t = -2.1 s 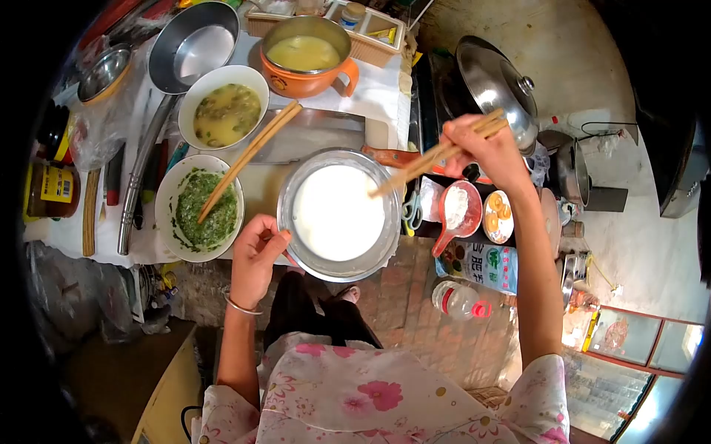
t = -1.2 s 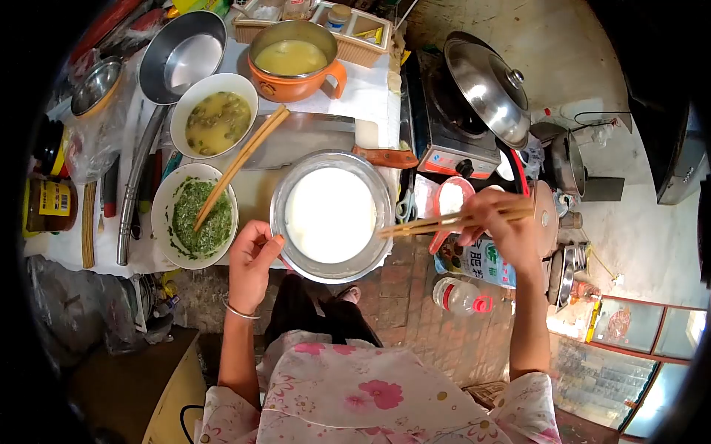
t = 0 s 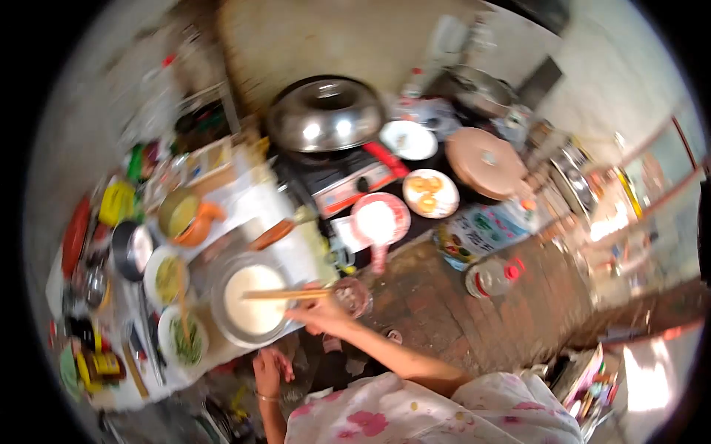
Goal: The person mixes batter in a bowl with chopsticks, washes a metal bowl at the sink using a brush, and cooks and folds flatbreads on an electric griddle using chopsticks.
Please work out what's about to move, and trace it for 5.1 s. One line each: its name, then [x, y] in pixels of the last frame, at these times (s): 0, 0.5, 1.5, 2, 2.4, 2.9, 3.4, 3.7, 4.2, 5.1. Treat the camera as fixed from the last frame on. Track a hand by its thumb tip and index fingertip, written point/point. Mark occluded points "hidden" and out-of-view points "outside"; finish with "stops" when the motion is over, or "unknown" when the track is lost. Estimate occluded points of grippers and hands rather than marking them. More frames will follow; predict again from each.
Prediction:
pair of wooden chopsticks: [287, 294] hidden hidden hidden hidden hidden hidden [364, 267] stops
small stainless steel bowl: hidden hidden [615, 252] [615, 252] [597, 237] [573, 219] [584, 210] [577, 208] [577, 204] [580, 219]
left hand: [263, 347]/[282, 365] [387, 333]/[384, 323] [460, 288]/[456, 284] [484, 260]/[477, 260] [491, 267]/[483, 270] [518, 266]/[510, 267] [533, 229]/[527, 230] [529, 210]/[524, 213] [518, 216]/[515, 219] [534, 240]/[529, 241]
right hand: [289, 316]/[295, 301] [454, 316]/[449, 323] [543, 300]/[536, 302] [572, 279]/[564, 280] [590, 250]/[581, 254] [558, 246]/[555, 245] [570, 244]/[566, 242] [564, 241]/[561, 240] [559, 238]/[554, 238] [576, 265]/[570, 270]

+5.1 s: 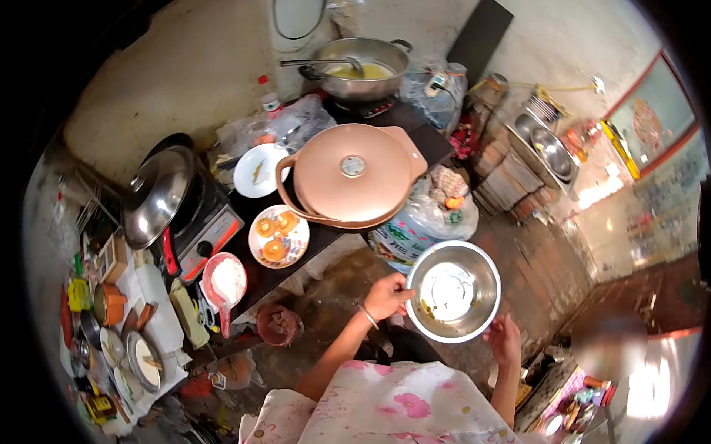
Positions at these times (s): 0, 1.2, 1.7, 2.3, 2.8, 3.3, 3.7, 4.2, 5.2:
small stainless steel bowl: [452, 291] [554, 260] [561, 231] [594, 205] [609, 181] [608, 152] stops
left hand: [414, 292]/[408, 293] [486, 275]/[478, 279] [501, 258]/[496, 264] [544, 225]/[544, 231] [568, 195]/[567, 197] [578, 168]/[576, 170] [586, 167]/[585, 168] stops
right hand: [505, 315]/[493, 323] [554, 282]/[550, 286] [561, 307]/[557, 313] [581, 291]/[578, 294] [601, 236]/[599, 240] [609, 195]/[608, 199] [608, 151]/[609, 152] [590, 146]/[589, 147] [587, 147]/[587, 148]

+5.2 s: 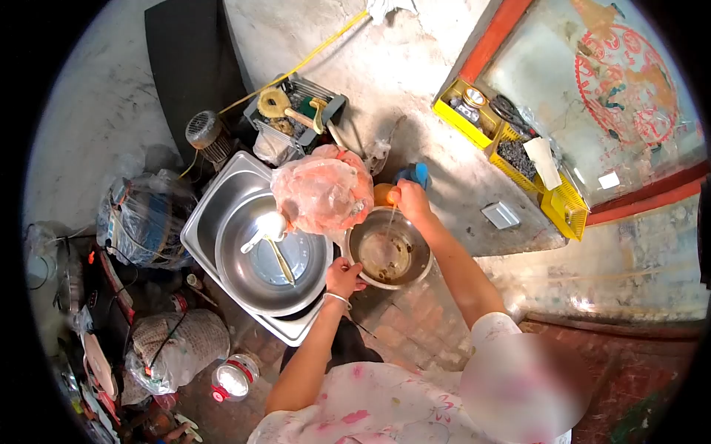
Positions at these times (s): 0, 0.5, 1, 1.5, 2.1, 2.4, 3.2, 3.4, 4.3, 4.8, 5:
small stainless steel bowl: [389, 248] [329, 283] [265, 270] [272, 267] [272, 264] [277, 262] [244, 270] [212, 272] [207, 273] [257, 259] [265, 258]
cream plastic dish brush: [281, 261] [281, 261] [281, 261] [281, 261] [281, 261] [281, 261] [281, 261] [281, 261] [278, 249] [231, 253] [253, 264]
left hand: [359, 263]/[354, 269] [298, 301]/[297, 304] [240, 290]/[238, 296] [243, 279]/[241, 284] [247, 284]/[244, 287] [251, 282]/[249, 288] [222, 295]/[221, 298] [196, 301]/[195, 305] [191, 297]/[190, 301] [235, 277]/[232, 282] [240, 276]/[239, 281]
right hand: [395, 190]/[399, 189] [383, 215]/[392, 209] [253, 248]/[252, 231] [259, 260]/[243, 236] [257, 264]/[241, 236] [248, 281]/[240, 229] [230, 254]/[244, 220] [235, 277]/[247, 262] [281, 273]/[291, 272] [242, 275]/[242, 260] [265, 283]/[262, 267]

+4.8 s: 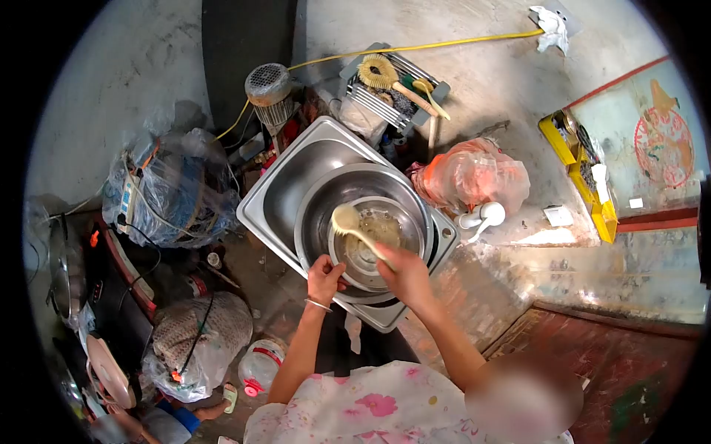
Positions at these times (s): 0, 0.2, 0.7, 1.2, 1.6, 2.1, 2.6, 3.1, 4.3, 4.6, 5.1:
small stainless steel bowl: [375, 243] [381, 241] [387, 242] [401, 245] [396, 246] [392, 245] [387, 240] [378, 235] [386, 242] [387, 243] [391, 251]
cream plastic dish brush: [363, 236] [399, 250] [391, 253] [413, 239] [380, 250] [397, 253] [384, 249] [388, 272] [392, 278] [385, 274] [404, 262]
left hand: [344, 263]/[338, 270] [348, 262]/[345, 267] [357, 269]/[355, 271] [368, 273]/[365, 277] [369, 273]/[365, 280] [363, 275]/[359, 278] [356, 275]/[352, 277] [349, 273]/[347, 277] [356, 278]/[353, 283] [357, 279]/[354, 284] [361, 282]/[356, 288]
right hand: [384, 262]/[383, 245] [416, 271]/[410, 254] [411, 280]/[403, 263] [426, 260]/[424, 248] [404, 276]/[395, 257] [412, 267]/[411, 253] [400, 263]/[398, 255] [409, 278]/[406, 272] [414, 280]/[415, 274] [406, 279]/[408, 275] [422, 271]/[424, 268]

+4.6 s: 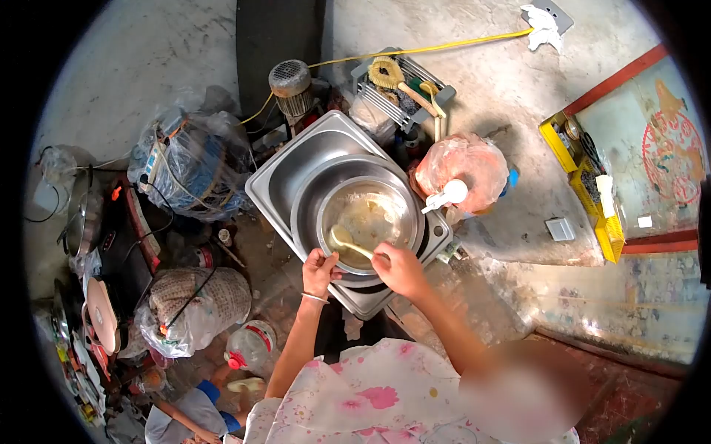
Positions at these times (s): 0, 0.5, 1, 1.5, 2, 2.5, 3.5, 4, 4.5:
small stainless steel bowl: [368, 224] [371, 232] [375, 237] [378, 236] [367, 226] [361, 227] [335, 213] [346, 214] [345, 221]
cream plastic dish brush: [354, 246] [372, 236] [363, 253] [386, 237] [357, 254] [384, 250] [387, 244] [369, 226] [380, 226]
left hand: [335, 254]/[332, 258] [338, 257]/[332, 261] [345, 259]/[341, 263] [347, 259]/[342, 263] [336, 254]/[330, 257] [327, 252]/[322, 255] [313, 243]/[308, 252] [321, 244]/[316, 252] [320, 249]/[316, 254]
right hand: [377, 257]/[381, 254] [393, 251]/[397, 249] [388, 277]/[387, 266] [409, 258]/[411, 252] [382, 257]/[383, 257] [400, 253]/[401, 255] [413, 270]/[410, 257] [385, 236]/[388, 235] [401, 244]/[398, 237]

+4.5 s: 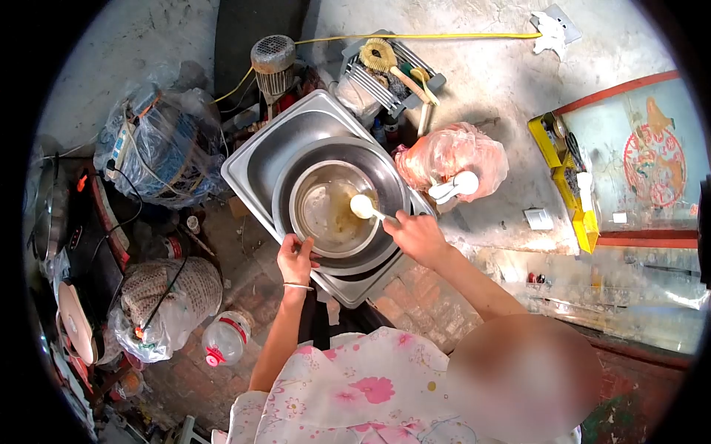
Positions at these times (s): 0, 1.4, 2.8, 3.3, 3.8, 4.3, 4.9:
small stainless steel bowl: [337, 208] [344, 218] [350, 219] [355, 216] [363, 213] [350, 200] [346, 208]
cream plastic dish brush: [377, 213] [386, 229] [364, 205] [377, 210] [352, 206] [333, 227] [368, 222]
left hand: [310, 237]/[305, 244] [320, 245]/[316, 251] [324, 246]/[321, 251] [330, 247]/[327, 252] [332, 243]/[328, 247] [316, 232]/[314, 235] [314, 237]/[310, 241]
right hand: [399, 232]/[395, 225] [403, 238]/[402, 232] [396, 231]/[388, 219] [390, 224]/[381, 224] [369, 219]/[361, 219] [353, 240]/[349, 231] [381, 239]/[379, 233]

